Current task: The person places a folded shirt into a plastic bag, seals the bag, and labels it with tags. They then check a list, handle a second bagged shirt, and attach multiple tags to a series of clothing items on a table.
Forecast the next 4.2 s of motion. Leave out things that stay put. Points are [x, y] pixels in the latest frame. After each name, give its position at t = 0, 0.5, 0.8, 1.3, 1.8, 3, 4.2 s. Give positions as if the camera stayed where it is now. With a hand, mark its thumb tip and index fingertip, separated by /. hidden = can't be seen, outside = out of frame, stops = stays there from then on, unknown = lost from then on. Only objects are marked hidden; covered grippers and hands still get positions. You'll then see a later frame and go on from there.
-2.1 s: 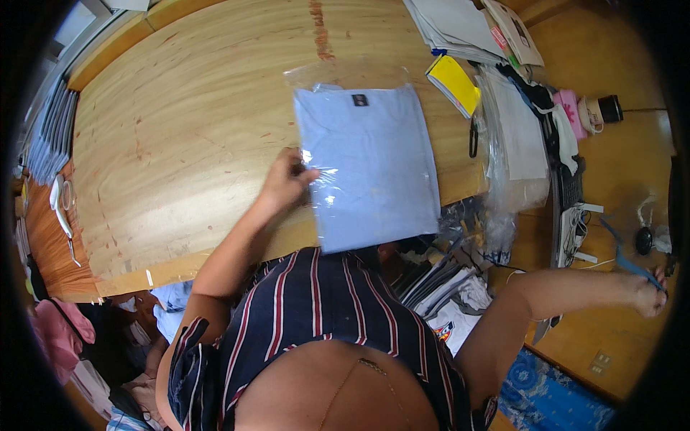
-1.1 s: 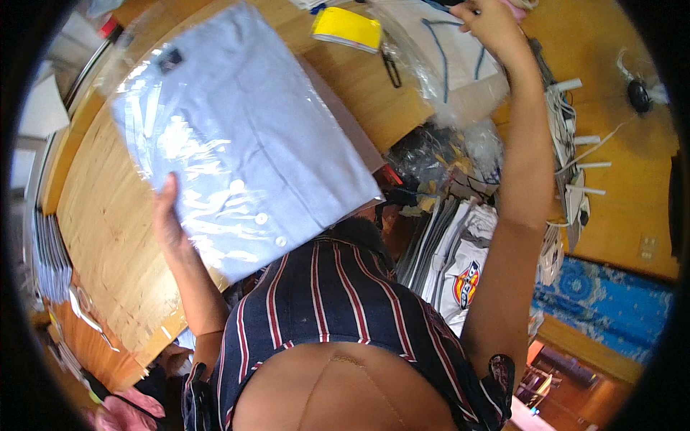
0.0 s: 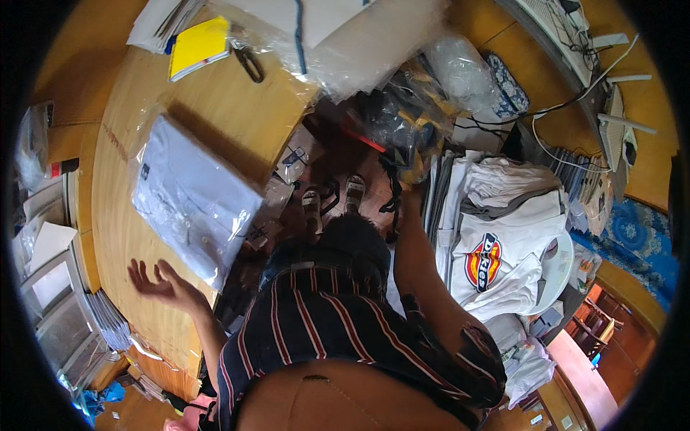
black fabric strip: [392, 194] [392, 194] [392, 194] [403, 195] [401, 180] [456, 171] [389, 202]
left hand: [160, 260]/[132, 267] [272, 285]/[276, 283] [250, 292]/[252, 295] [282, 292]/[289, 289] [310, 280]/[312, 263] [404, 172]/[436, 188] [313, 268]/[315, 276]
right hand: [408, 188]/[412, 186] [389, 182]/[393, 179] [388, 252]/[389, 248] [374, 208]/[380, 205] [359, 205]/[362, 204] [510, 53]/[486, 70] [526, 60]/[525, 51]

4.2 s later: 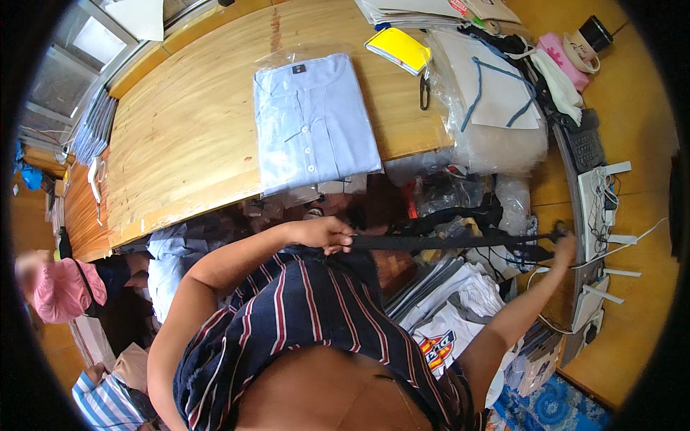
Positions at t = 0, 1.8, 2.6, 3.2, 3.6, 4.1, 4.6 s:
black fabric strip: [442, 242] hidden [407, 219] [467, 180] [332, 116] [276, 192] [240, 180]
left hand: [351, 243]/[342, 251] [308, 241]/[308, 224] [372, 221]/[374, 221] [345, 121]/[357, 115] [263, 72]/[264, 80] [233, 141]/[249, 104] [322, 225]/[338, 190]
right hand: [560, 236]/[563, 231] [357, 231]/[357, 227] [468, 221]/[464, 211] [568, 194]/[584, 179] [436, 245]/[430, 243] [340, 197]/[348, 194] [339, 225]/[340, 217]

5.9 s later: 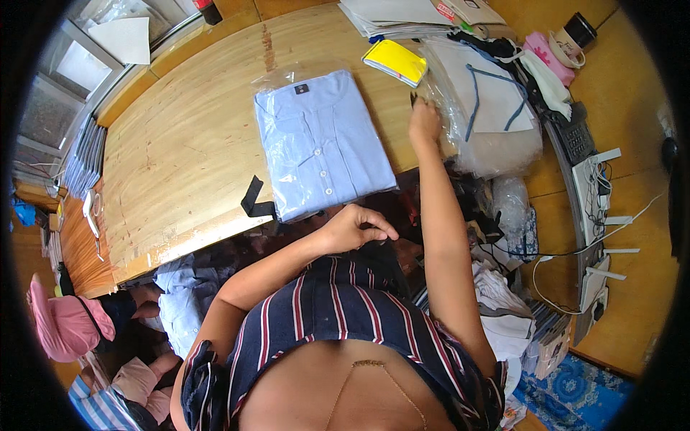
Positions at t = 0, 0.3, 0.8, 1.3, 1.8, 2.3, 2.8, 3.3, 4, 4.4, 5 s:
black fabric strip: [262, 208] [260, 210] [260, 208] [264, 208] [270, 207] [263, 210] [315, 164] [300, 84] [227, 142] [254, 186] [246, 176]
black thread snips: [414, 102] [427, 180] [403, 254] [411, 247] [431, 173] [442, 118] [337, 55] stops
left hand: [386, 237]/[395, 232] [373, 228]/[388, 208] [378, 241]/[407, 222] [390, 245]/[422, 221] [438, 248]/[469, 217] [431, 226]/[453, 202] [189, 176]/[180, 148] [248, 97]/[249, 110] [258, 161]/[257, 170] [238, 195]/[231, 203] [218, 200]/[212, 205]
right hand: [414, 108]/[422, 102] [423, 184]/[423, 170] [398, 247]/[389, 243] [411, 241]/[401, 240] [445, 225]/[448, 207] [433, 130]/[437, 109] [351, 170]/[346, 176] [375, 82]/[375, 89] [373, 126]/[378, 132] [399, 141]/[406, 150] [431, 127]/[435, 131]

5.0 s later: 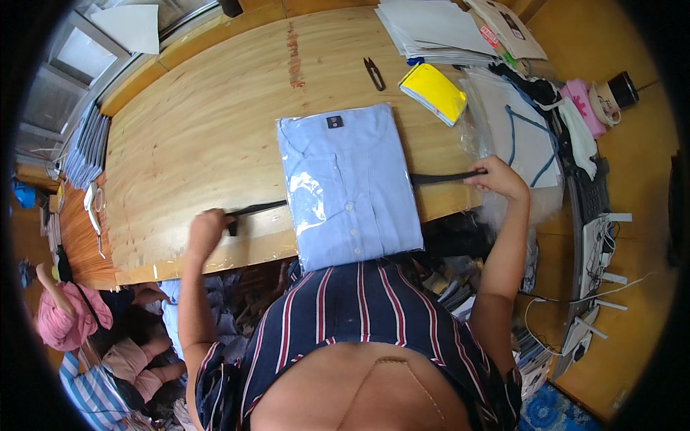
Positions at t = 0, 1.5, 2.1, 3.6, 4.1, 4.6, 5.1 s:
black fabric strip: [264, 206] [379, 195] [372, 208] [381, 184] [384, 174] [370, 172] [380, 182]
left hand: [231, 221]/[225, 224] [359, 201]/[383, 195] [358, 193]/[367, 191] [380, 168]/[385, 169] [383, 183]/[380, 183] [373, 184]/[368, 187] [357, 194]/[367, 189]
right hand: [464, 177]/[466, 180] [394, 194]/[391, 188] [391, 185]/[385, 175] [416, 188]/[408, 194] [373, 139]/[371, 130] [412, 204]/[413, 204] [379, 189]/[374, 182]

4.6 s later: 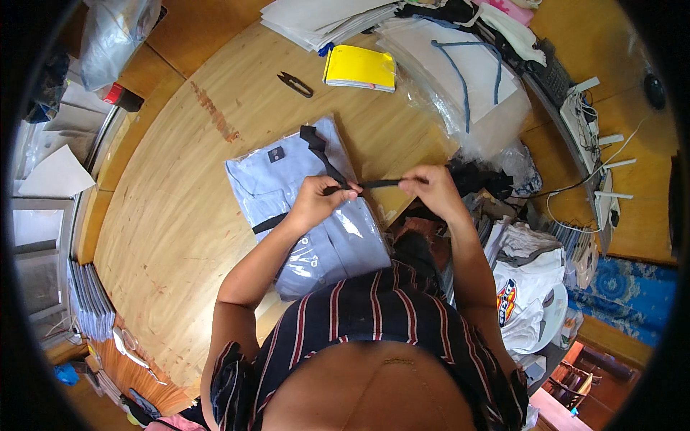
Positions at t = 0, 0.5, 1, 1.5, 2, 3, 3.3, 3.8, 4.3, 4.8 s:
light blue shirt in clear plastic bag: [307, 210] [307, 210] [306, 199] [247, 206] stops
black fabric strip: [345, 183] [358, 186] [322, 179] [251, 186] stops
white cloth: [512, 32] [512, 32] [512, 32] [504, 26] [495, 22] [479, 61] stops
smartphone in pale case: hidden hidden hidden hidden hidden [477, 14] [437, 30] [446, 21] [475, 25] [480, 25]
bunch of navy clothing tags: hidden hidden hidden hidden hidden hidden [492, 16] [481, 24] [514, 2] outside
left hand: [354, 190]/[351, 195] [344, 206]/[351, 198] [315, 204]/[310, 201] [375, 120]/[367, 102] [440, 30]/[429, 19] [458, 24]/[450, 21] [432, 20]/[426, 19] [441, 12]/[435, 9] [474, 20]/[466, 15] [509, 24]/[500, 16]
right hand: [399, 187]/[400, 186] [361, 189]/[353, 186] [367, 157]/[364, 152] [501, 48]/[508, 22] [500, 43]/[501, 26] [479, 38]/[488, 21] [483, 36]/[486, 31] [492, 38]/[490, 31] [528, 24]/[522, 8] [513, 22]/[512, 6]

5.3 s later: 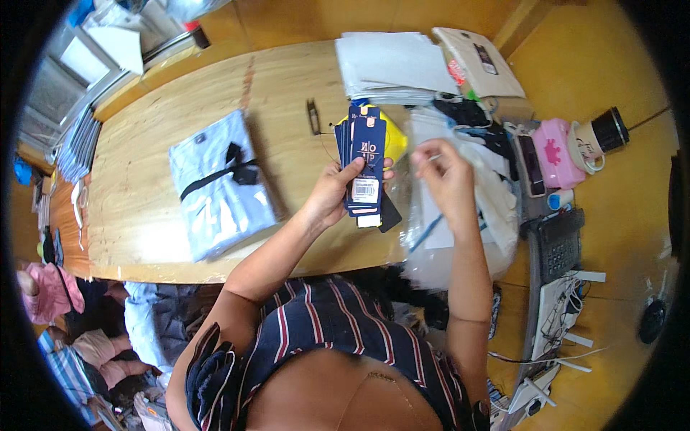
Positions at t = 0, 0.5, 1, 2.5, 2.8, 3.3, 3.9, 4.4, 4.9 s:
bunch of navy clothing tags: [363, 164] [245, 200] [224, 216] [257, 196] [256, 198] [258, 201] [261, 212] [270, 209] [275, 210]
left hand: [361, 156]/[378, 154] [244, 194]/[254, 191] [225, 222]/[233, 213] [255, 197]/[258, 188] [257, 198]/[260, 188] [259, 197]/[262, 189] [256, 214]/[263, 202] [266, 211]/[270, 195] [262, 197]/[276, 199]
right hand: [409, 162]/[412, 151] [273, 175]/[279, 166] [257, 193]/[262, 181] [305, 175]/[308, 165] [289, 178]/[297, 165] [291, 183]/[301, 171] [300, 192]/[310, 177] [313, 191]/[321, 175] [317, 190]/[329, 175]

